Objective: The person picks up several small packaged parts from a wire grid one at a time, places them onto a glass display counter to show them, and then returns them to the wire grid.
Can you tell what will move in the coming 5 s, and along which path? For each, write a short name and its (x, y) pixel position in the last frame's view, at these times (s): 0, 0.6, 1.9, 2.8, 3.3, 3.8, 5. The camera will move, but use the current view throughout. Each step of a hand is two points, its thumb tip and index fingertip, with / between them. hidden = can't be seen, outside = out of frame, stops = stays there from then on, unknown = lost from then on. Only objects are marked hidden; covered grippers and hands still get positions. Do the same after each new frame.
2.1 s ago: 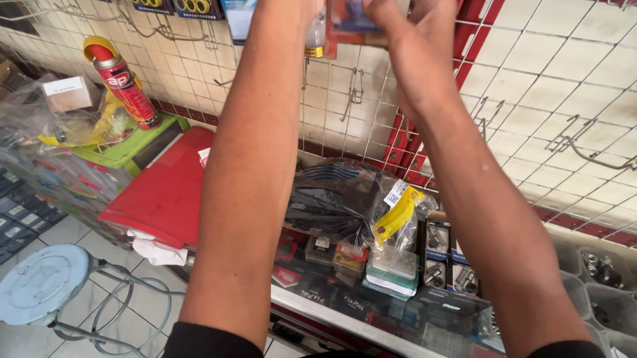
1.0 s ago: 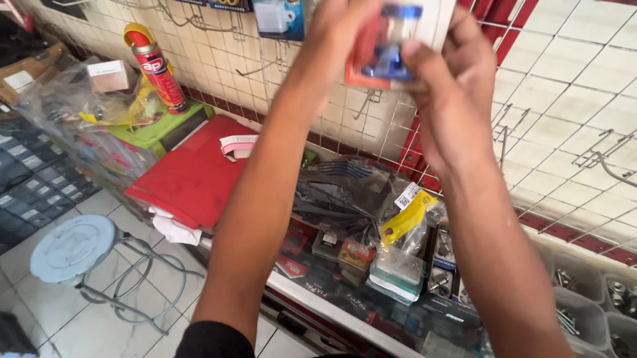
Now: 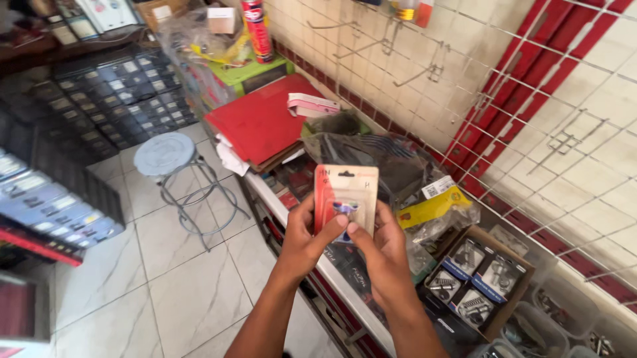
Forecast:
red and white blister pack with blue part: (345, 202) (254, 323) outside hidden hidden hidden hidden
left hand: (344, 216)/(344, 194) (251, 352)/(246, 327) outside unknown
right hand: (351, 223)/(354, 199) (267, 339)/(260, 312) outside unknown

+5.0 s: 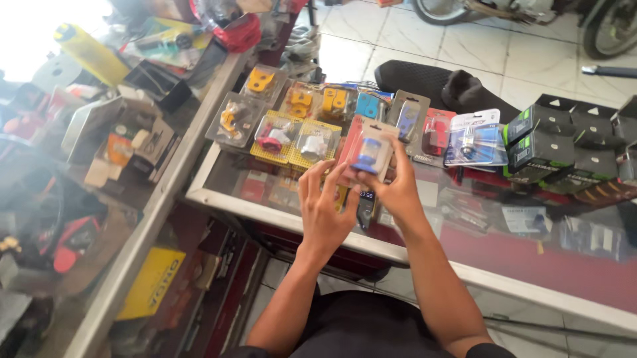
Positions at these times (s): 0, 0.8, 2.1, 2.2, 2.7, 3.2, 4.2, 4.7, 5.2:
red and white blister pack with blue part: (368, 152) (355, 158) (360, 160) (360, 160) (360, 160) hidden hidden hidden hidden
left hand: (355, 189)/(343, 164) (323, 167)/(315, 144) (379, 205)/(380, 187) (403, 218)/(406, 200) (584, 357)/(607, 339) outside outside outside outside
right hand: (357, 178)/(380, 138) (346, 182)/(368, 143) (394, 219)/(421, 194) (415, 234)/(442, 211) outside outside outside outside outside

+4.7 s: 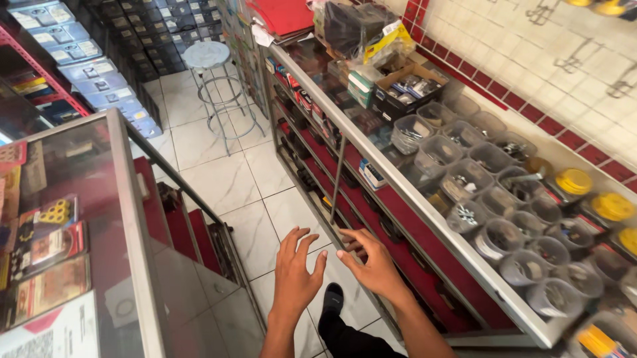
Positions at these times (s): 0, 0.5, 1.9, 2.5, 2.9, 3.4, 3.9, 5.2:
left hand: (324, 252)/(316, 235) (315, 166)/(309, 152) (286, 22)/(286, 8) outside outside outside outside outside
right hand: (338, 253)/(339, 230) (327, 163)/(328, 148) (305, 3)/outside outside outside outside outside outside

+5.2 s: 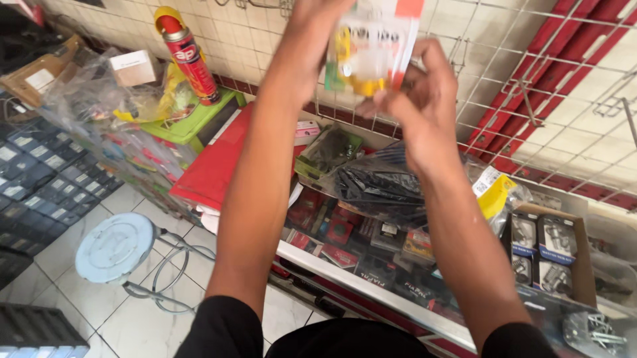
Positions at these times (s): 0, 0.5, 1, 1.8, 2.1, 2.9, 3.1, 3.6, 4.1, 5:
green, white and red blister pack with gold part: (373, 43) (336, 172) (275, 280) outside outside outside hidden hidden hidden hidden
left hand: outside (335, 189)/(333, 169) (289, 296)/(285, 286) outside outside outside outside unknown
right hand: (378, 94)/(391, 53) (347, 196)/(351, 182) (297, 298)/(287, 271) outside outside outside unknown

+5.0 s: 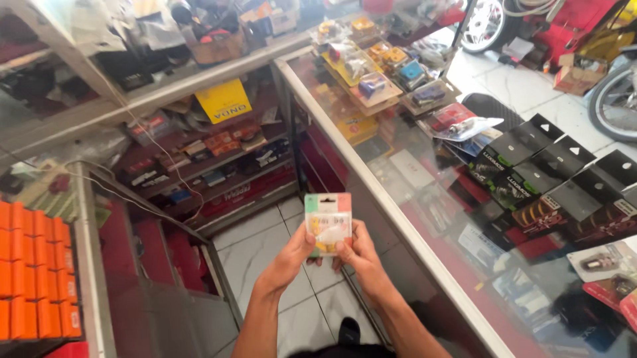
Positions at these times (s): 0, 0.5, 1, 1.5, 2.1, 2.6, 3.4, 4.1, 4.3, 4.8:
green, white and red blister pack with gold part: (328, 224) (341, 173) (297, 127) (312, 129) (363, 125) (375, 117) (391, 120) (394, 116) stops
left hand: (307, 232)/(327, 220) (319, 172)/(327, 159) (283, 131)/(283, 102) (288, 129)/(301, 102) (338, 120)/(359, 92) (352, 114)/(368, 83) (351, 115)/(366, 91) (352, 113)/(365, 92) (352, 114)/(365, 92) (346, 107)/(361, 90)
right hand: (338, 240)/(335, 225) (342, 178)/(345, 170) (290, 123)/(297, 123) (298, 128)/(317, 123) (345, 133)/(372, 112) (361, 120)/(382, 102) (374, 120)/(405, 107) (376, 113)/(409, 97) (376, 114)/(410, 96) (366, 110)/(393, 99)

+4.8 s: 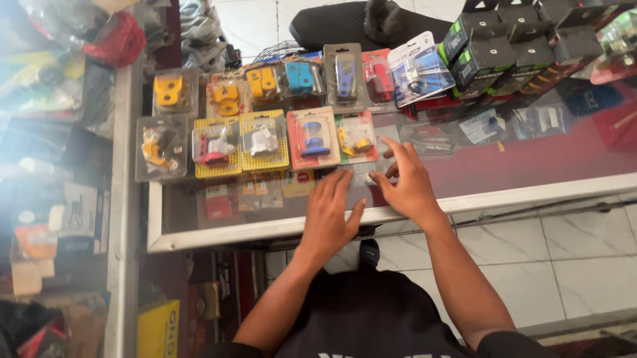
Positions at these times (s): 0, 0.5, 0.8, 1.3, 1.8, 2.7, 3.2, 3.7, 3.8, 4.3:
left hand: (363, 202)/(352, 171) (442, 219)/(446, 188) (554, 252)/(571, 224) outside outside outside outside outside outside outside
right hand: (372, 176)/(383, 137) (456, 214)/(472, 186) (568, 254)/(596, 232) outside outside outside outside outside outside outside

